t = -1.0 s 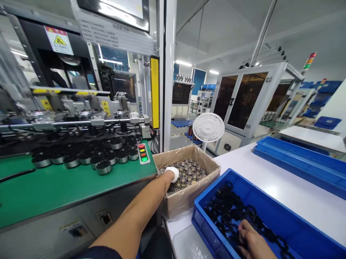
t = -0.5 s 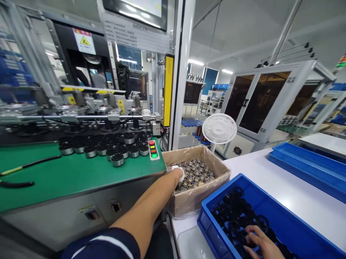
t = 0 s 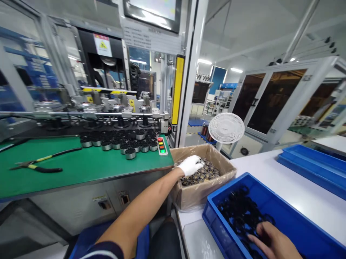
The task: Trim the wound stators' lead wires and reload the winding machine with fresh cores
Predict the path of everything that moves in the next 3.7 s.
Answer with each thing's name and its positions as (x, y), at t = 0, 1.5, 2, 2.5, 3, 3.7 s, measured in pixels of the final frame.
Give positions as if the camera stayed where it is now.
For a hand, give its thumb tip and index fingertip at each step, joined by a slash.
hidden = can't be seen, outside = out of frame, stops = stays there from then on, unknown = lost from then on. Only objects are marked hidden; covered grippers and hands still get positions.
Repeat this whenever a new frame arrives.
steel stator core: (201, 163) (207, 243) (206, 225) (210, 227) (205, 238) (208, 240)
black plastic end cap: hidden (218, 250) (214, 231) (215, 235) (198, 236) (202, 238)
black plastic end cap: hidden hidden hidden hidden (235, 218) (220, 245)
left hand: (205, 166)/(202, 166) outside/(218, 221) (209, 231)/(210, 207) (212, 229)/(214, 219) outside/(215, 227) outside/(219, 227)
right hand: (248, 232)/(258, 237) outside/(222, 241) (218, 237)/(223, 222) (236, 216)/(238, 212) (232, 226)/(234, 222) outside/(223, 249)

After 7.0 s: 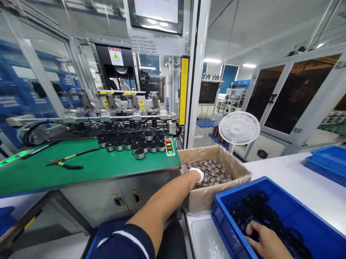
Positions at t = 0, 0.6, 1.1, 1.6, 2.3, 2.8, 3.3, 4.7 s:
steel stator core: hidden (210, 216) (220, 232) (223, 246) (222, 244) (223, 248) (226, 254) (220, 256)
black plastic end cap: hidden (248, 229) (245, 250) (232, 253) hidden hidden hidden hidden
right hand: (249, 238)/(250, 238) (245, 237)/(243, 233) (250, 256)/(249, 256) outside/(238, 250) (254, 217)/(256, 210) unknown

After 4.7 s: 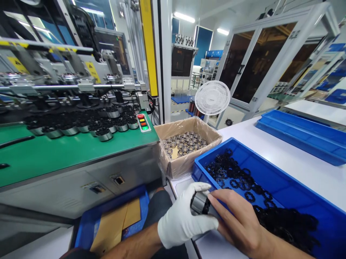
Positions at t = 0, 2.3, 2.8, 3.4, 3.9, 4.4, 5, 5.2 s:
steel stator core: (199, 203) (81, 133) stops
steel stator core: hidden hidden hidden hidden (202, 185) (204, 192) (198, 192) (198, 200)
black plastic end cap: hidden hidden hidden hidden (213, 190) (211, 194) (200, 202) (197, 204)

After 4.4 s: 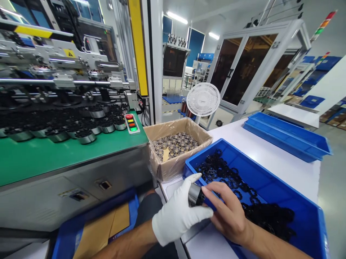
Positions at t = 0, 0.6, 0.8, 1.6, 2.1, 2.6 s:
steel stator core: (194, 194) (188, 195) (189, 202) (181, 196) (188, 199) (189, 204)
black plastic end cap: (201, 197) (190, 205) (188, 206) (175, 196) (181, 198) (182, 201)
black plastic end cap: hidden hidden hidden (202, 196) (195, 201) (197, 207)
left hand: (210, 210)/(199, 176) (195, 197)/(199, 179) (190, 210)/(196, 193) (192, 211)/(190, 184) (205, 218)/(194, 187) (205, 230)/(195, 191)
right hand: (211, 203)/(203, 190) (215, 181)/(215, 163) (217, 164)/(218, 161) (209, 191)/(203, 188) (207, 212)/(199, 196) (204, 216)/(200, 201)

